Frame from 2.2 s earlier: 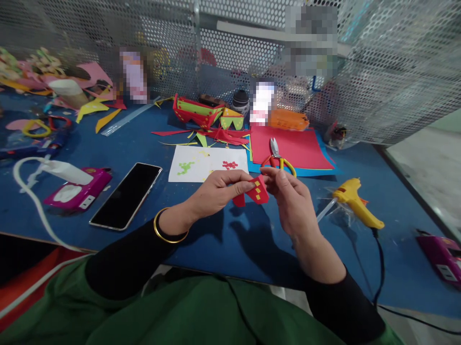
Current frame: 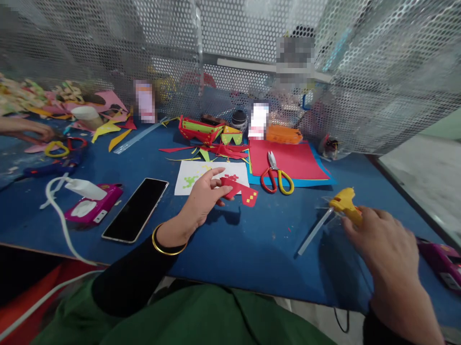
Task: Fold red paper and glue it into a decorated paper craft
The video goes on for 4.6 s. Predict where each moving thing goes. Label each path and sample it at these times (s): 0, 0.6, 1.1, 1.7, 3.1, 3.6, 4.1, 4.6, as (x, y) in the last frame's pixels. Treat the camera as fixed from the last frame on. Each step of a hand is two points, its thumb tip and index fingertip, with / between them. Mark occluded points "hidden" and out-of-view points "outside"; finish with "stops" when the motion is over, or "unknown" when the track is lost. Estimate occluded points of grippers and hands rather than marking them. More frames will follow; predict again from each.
red paper cutout with yellow diamonds: (239, 190) (241, 197) (241, 202) (224, 201) stops
yellow hot glue gun: (347, 205) (346, 203) (374, 200) (257, 210) (253, 215) stops
left hand: (232, 187)/(225, 169) (232, 189)/(229, 181) (233, 191)/(231, 186) (221, 189)/(217, 184) stops
right hand: (345, 213)/(354, 209) (340, 207)/(350, 216) (347, 202)/(350, 202) (249, 219)/(245, 216) (242, 222)/(248, 226) (242, 222)/(250, 227) (242, 222)/(252, 229) (242, 222)/(253, 229)

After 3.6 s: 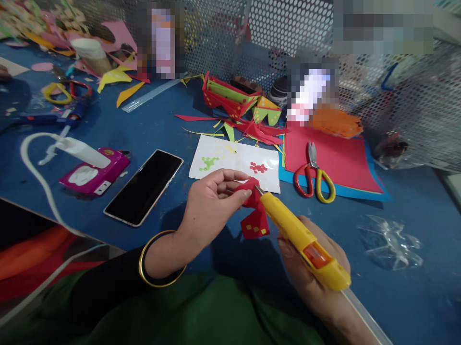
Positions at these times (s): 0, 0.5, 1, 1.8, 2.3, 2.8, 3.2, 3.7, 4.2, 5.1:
yellow hot glue gun: (304, 241) (304, 242) (304, 243) (304, 243) (303, 244) (307, 248) (316, 252) (308, 247) (304, 248) hidden
right hand: (278, 240)/(285, 246) (278, 240)/(287, 248) (278, 240)/(289, 250) (280, 241)/(290, 251) (280, 241)/(284, 250) (279, 242)/(284, 248) (286, 245)/(288, 249) (281, 241)/(283, 245) (278, 243)/(282, 247) unknown

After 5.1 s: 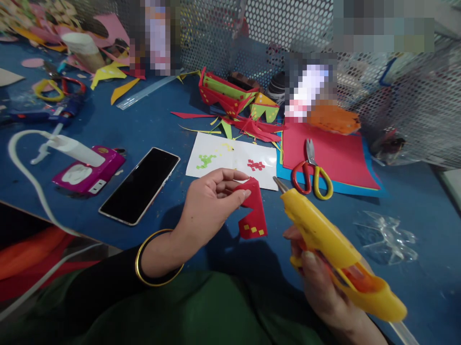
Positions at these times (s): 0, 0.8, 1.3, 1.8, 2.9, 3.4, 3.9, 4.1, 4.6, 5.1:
red paper cutout with yellow diamonds: (254, 206) (254, 205) (255, 207) (257, 199) (220, 200) (218, 202) (218, 202) (218, 202) (217, 203) (238, 207)
yellow hot glue gun: hidden (321, 251) (385, 247) (412, 217) (406, 236) stops
left hand: (255, 192)/(247, 180) (254, 190)/(247, 180) (257, 194)/(249, 182) (255, 183)/(245, 174) (210, 184)/(202, 178) (208, 185)/(204, 181) (209, 185)/(204, 182) (209, 186)/(204, 181) (209, 185)/(204, 180) (232, 194)/(227, 184)

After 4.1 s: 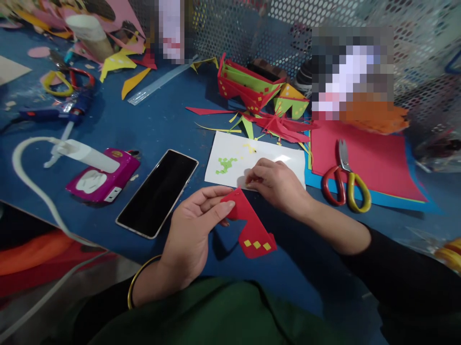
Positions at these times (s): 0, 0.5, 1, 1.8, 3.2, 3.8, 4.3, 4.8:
red paper cutout with yellow diamonds: (249, 219) (248, 220) (274, 227) (323, 245) (311, 238) (311, 237) (305, 241) (303, 243)
left hand: (238, 200)/(231, 192) (239, 199)/(230, 190) (269, 214)/(259, 197) (325, 247)/(312, 238) (310, 237)/(303, 234) (308, 237)/(300, 234) (306, 231)/(297, 212) (306, 235)/(299, 217)
right hand: (251, 182)/(247, 185) (254, 180)/(251, 184) (300, 219)/(300, 222) (323, 229)/(321, 234) (312, 232)/(309, 236) (316, 230)/(313, 236) (315, 232)/(312, 237) (312, 229)/(306, 231)

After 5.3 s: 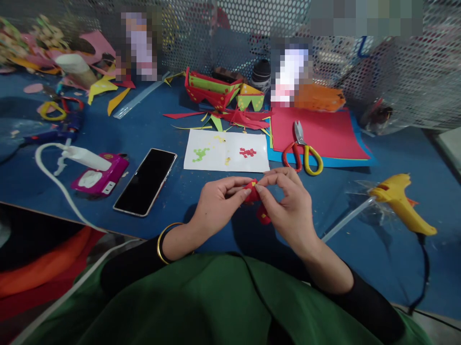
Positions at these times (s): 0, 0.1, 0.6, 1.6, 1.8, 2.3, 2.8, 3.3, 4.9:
red paper cutout with yellow diamonds: (256, 197) (257, 198) (258, 198) (261, 200) (260, 200) (259, 201) (259, 201) (259, 202) (258, 185)
small yellow paper diamond: (254, 183) (254, 183) (255, 185) (256, 187) (257, 187) (256, 187) hidden hidden (244, 171)
left hand: (256, 190)/(255, 182) (255, 190)/(256, 182) (255, 190)/(256, 183) (256, 193)/(256, 183) (256, 193)/(255, 184) (254, 193)/(255, 184) (256, 194)/(255, 184) (255, 194)/(256, 184) (248, 181)/(244, 184)
right hand: (260, 185)/(259, 189) (260, 185)/(259, 189) (263, 186)/(267, 179) (265, 185)/(267, 178) (261, 187)/(265, 179) (260, 188)/(264, 180) (259, 188)/(263, 179) (261, 188)/(264, 180) (390, 211)/(390, 203)

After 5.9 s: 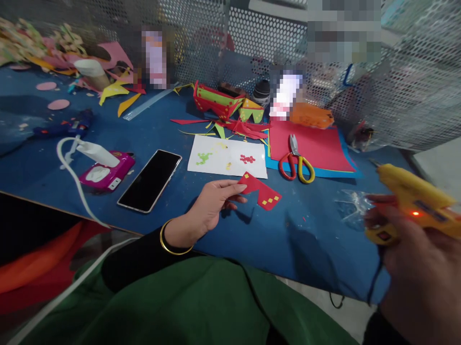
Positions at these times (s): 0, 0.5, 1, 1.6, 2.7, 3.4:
yellow hot glue gun: (418, 199) (277, 217) stops
right hand: (377, 206)/(377, 203) (264, 219)/(265, 216) (264, 219)/(267, 220) (263, 217)/(268, 219) stops

